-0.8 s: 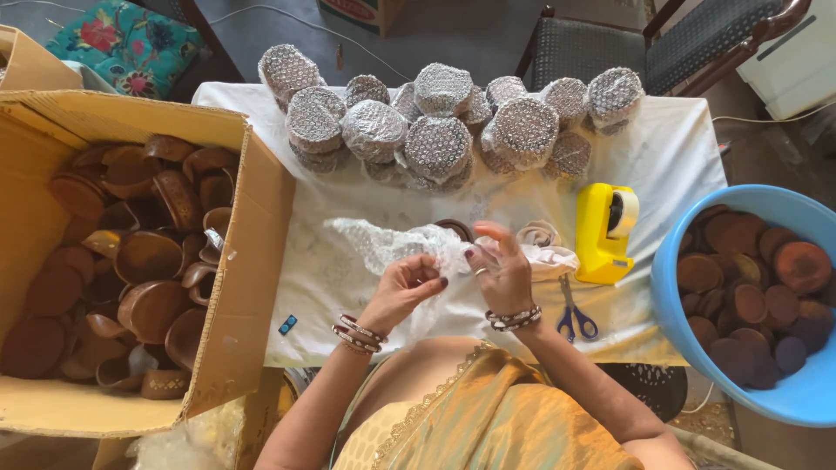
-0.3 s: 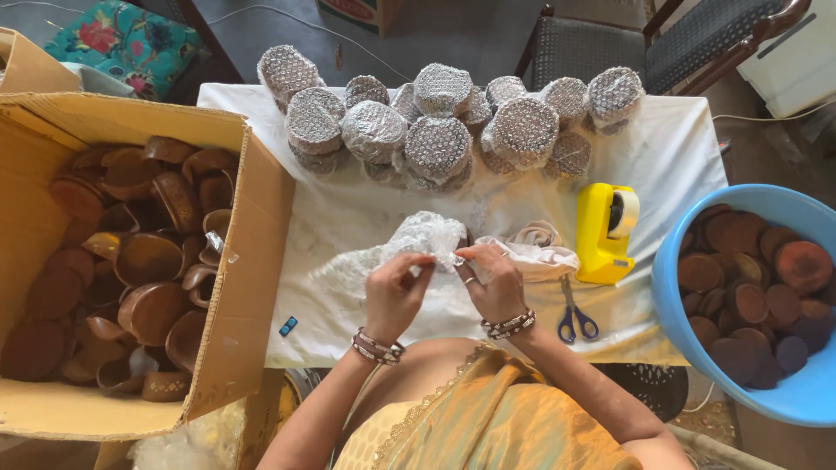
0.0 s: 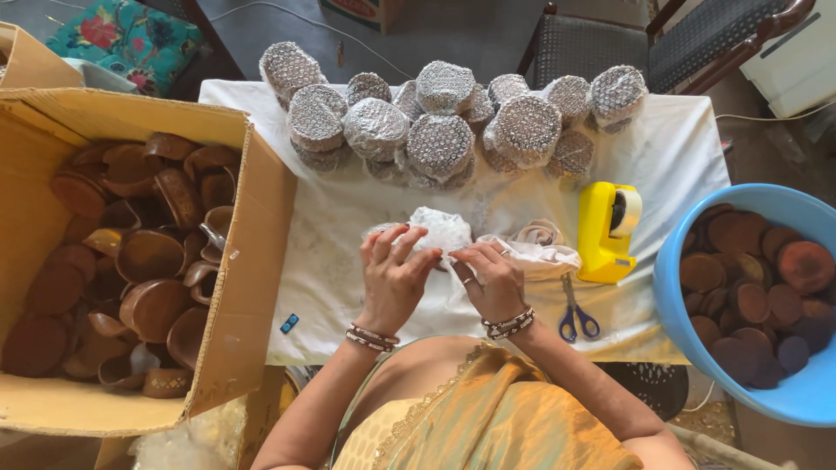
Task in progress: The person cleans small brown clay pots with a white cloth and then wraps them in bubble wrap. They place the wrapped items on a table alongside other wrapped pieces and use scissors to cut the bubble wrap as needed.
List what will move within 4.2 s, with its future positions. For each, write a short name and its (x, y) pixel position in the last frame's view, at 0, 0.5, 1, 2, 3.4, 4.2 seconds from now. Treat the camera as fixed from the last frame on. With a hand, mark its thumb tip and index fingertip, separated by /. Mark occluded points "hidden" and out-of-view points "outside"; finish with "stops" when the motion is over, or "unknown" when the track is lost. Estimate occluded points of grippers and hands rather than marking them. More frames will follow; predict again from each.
bubble wrap sheet: (431, 232) (444, 233) (450, 262) (453, 245) (431, 212) (421, 222)
blue-handled scissors: (573, 309) (573, 309) (573, 309) (573, 309) (513, 313) (478, 291)
left hand: (435, 260)/(436, 251) (441, 257)/(443, 253) (440, 259)/(435, 245) (433, 239)/(433, 234) (430, 252)/(433, 240) (437, 270)/(434, 261)
right hand: (458, 266)/(455, 254) (456, 267)/(459, 260) (474, 255)/(472, 254) (447, 319)/(452, 312) (519, 341)/(496, 311) (489, 319)/(470, 302)

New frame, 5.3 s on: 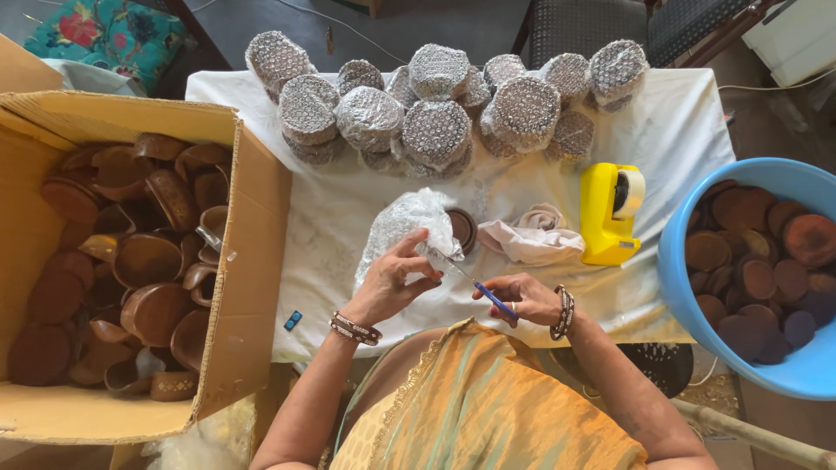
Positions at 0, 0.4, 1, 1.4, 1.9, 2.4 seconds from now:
bubble wrap sheet: (409, 228) (399, 224) (392, 229) (381, 231) (393, 234) (412, 245)
blue-handled scissors: (478, 286) (481, 290) (492, 288) (524, 294) (505, 280) hidden
left hand: (437, 285)/(435, 276) (437, 294)/(437, 285) (427, 291)/(425, 285) (424, 270)/(422, 265) (437, 276)/(433, 272) (431, 268)/(431, 267)
right hand: (496, 307)/(478, 297) (498, 312)/(481, 301) (503, 310)/(488, 297) (534, 311)/(538, 283) (509, 268)/(511, 250) (478, 251)/(476, 230)

